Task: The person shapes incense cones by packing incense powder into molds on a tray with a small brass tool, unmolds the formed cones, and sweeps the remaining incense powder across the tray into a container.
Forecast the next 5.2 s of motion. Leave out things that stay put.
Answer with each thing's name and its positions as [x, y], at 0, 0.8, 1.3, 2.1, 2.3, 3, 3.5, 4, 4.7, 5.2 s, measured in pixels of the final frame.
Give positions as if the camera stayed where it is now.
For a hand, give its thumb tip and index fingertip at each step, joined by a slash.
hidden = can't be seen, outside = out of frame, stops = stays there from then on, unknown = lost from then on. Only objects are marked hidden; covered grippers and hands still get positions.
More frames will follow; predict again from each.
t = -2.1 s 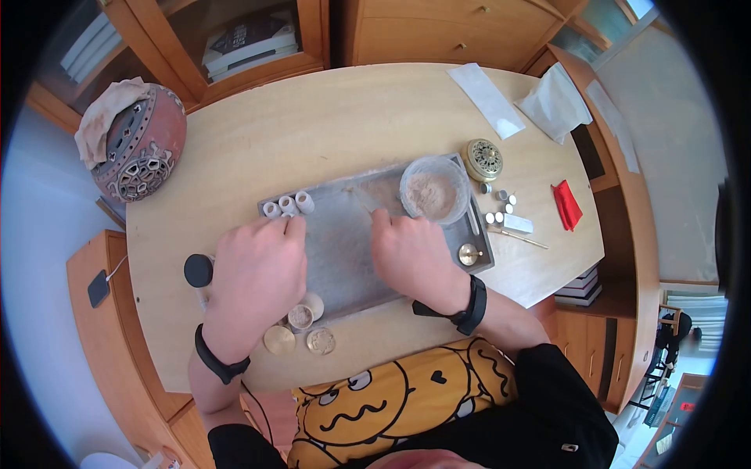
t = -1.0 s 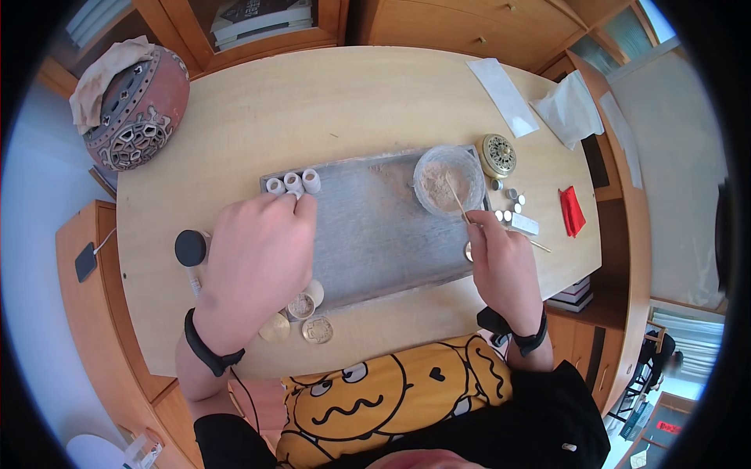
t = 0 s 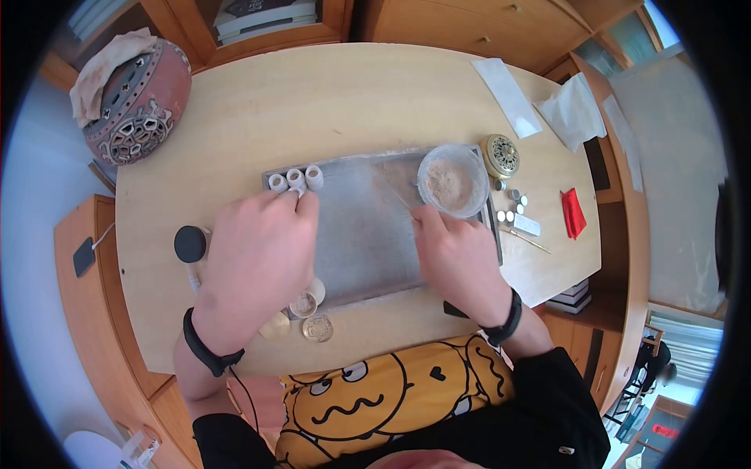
small long-handled brass spatula: [406, 206] [399, 226] [397, 229] [392, 205] [386, 225] [387, 199] [388, 207] [388, 217] [400, 205] [412, 219]
right hand: [422, 226]/[425, 223] [425, 274]/[419, 247] [423, 272]/[412, 246] [413, 240]/[412, 222] [408, 270]/[409, 260] [402, 237]/[404, 216] [407, 244]/[408, 230] [412, 259]/[405, 237] [425, 243]/[414, 213] [440, 251]/[426, 230]

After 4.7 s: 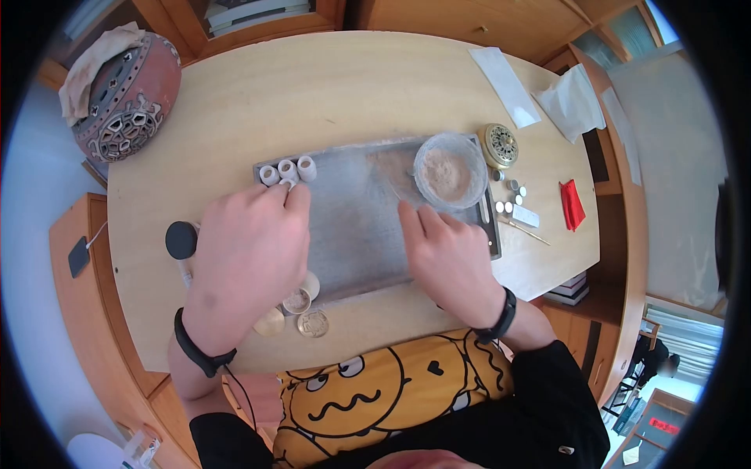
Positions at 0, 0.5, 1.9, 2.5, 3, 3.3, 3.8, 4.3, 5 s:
small long-handled brass spatula: [395, 196] [408, 210] [415, 193] [414, 215] [418, 225] [416, 210] [438, 213] [440, 228] [412, 197]
right hand: [422, 235]/[410, 204] [437, 243]/[423, 221] [431, 220]/[440, 227] [436, 248]/[438, 239] [440, 260]/[432, 251] [444, 235]/[441, 224] [461, 243]/[469, 248] [459, 253]/[469, 261] [432, 230]/[446, 242]

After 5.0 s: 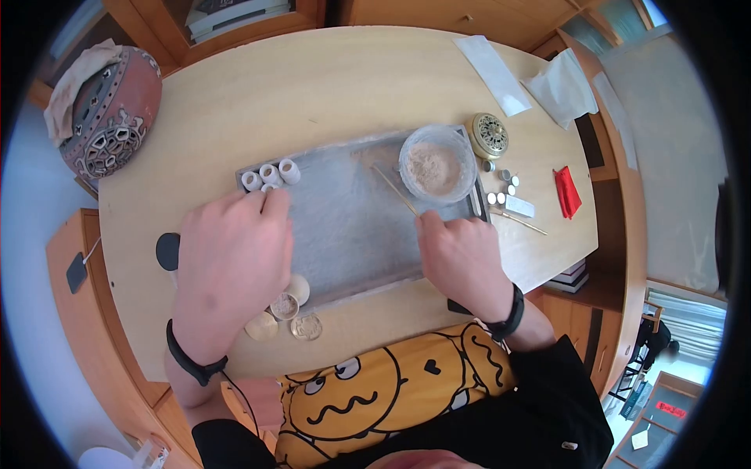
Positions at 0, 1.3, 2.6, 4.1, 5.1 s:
small long-handled brass spatula: [398, 193] [418, 192] [386, 187] [396, 182] [469, 203]
right hand: [421, 227]/[436, 238] [436, 241]/[447, 246] [410, 237]/[416, 234] [422, 235]/[426, 234] [476, 237]/[484, 244]

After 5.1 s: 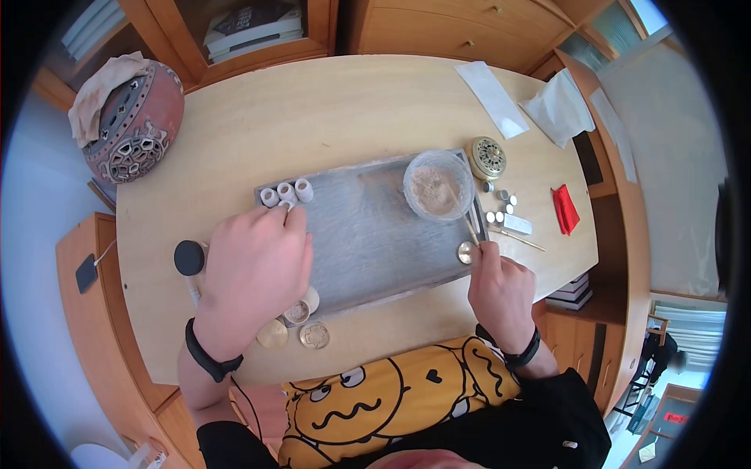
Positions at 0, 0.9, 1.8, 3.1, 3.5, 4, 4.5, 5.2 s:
small long-handled brass spatula: [467, 220] [386, 204] [458, 222] [457, 213] [420, 221] [395, 207] [396, 200] [431, 218]
right hand: [474, 252]/[482, 258] [412, 249]/[416, 248] [465, 256]/[477, 263] [465, 244]/[475, 252] [446, 250]/[457, 258] [416, 250]/[418, 247] [411, 238]/[423, 243] [448, 254]/[457, 257]

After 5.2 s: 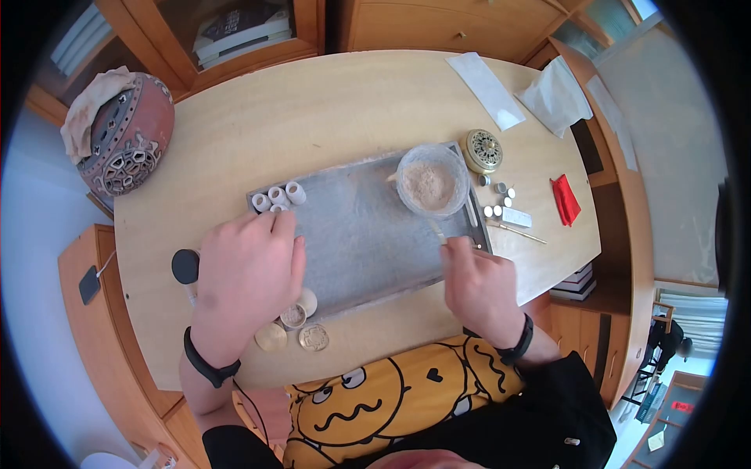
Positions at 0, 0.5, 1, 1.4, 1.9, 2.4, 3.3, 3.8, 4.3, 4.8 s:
small long-handled brass spatula: [425, 216] [377, 207] [379, 205] [449, 202] [418, 224] [403, 202] [448, 207] [406, 226] [371, 205] [378, 204]
right hand: [443, 252]/[453, 255] [401, 248]/[405, 245] [401, 249]/[406, 245] [459, 246]/[468, 251] [438, 260]/[446, 263] [425, 245]/[428, 242] [456, 247]/[464, 252] [427, 259]/[436, 260] [395, 245]/[397, 243] [398, 249]/[407, 248]

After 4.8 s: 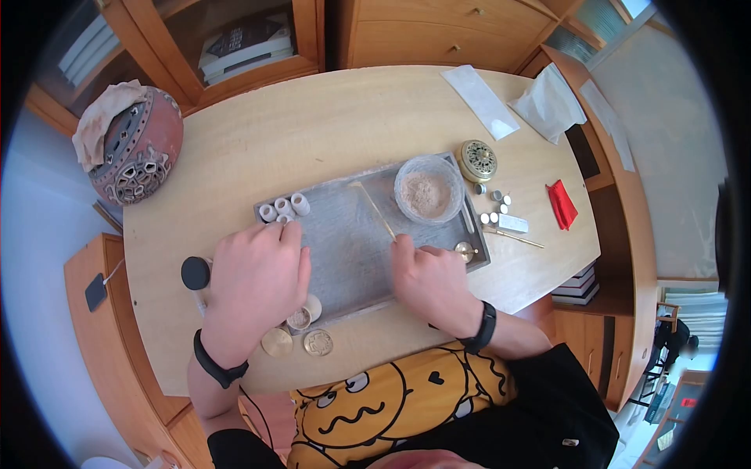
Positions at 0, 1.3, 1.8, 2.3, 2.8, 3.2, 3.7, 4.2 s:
small long-handled brass spatula: [378, 213] [352, 203] [381, 193] [386, 187] [384, 193] [379, 188] [380, 191] [400, 227]
right hand: [398, 256]/[406, 255] [388, 212]/[386, 208] [406, 196]/[413, 194] [417, 194]/[419, 194] [415, 201]/[417, 200] [406, 194]/[413, 195] [409, 195]/[416, 195] [432, 250]/[430, 249]

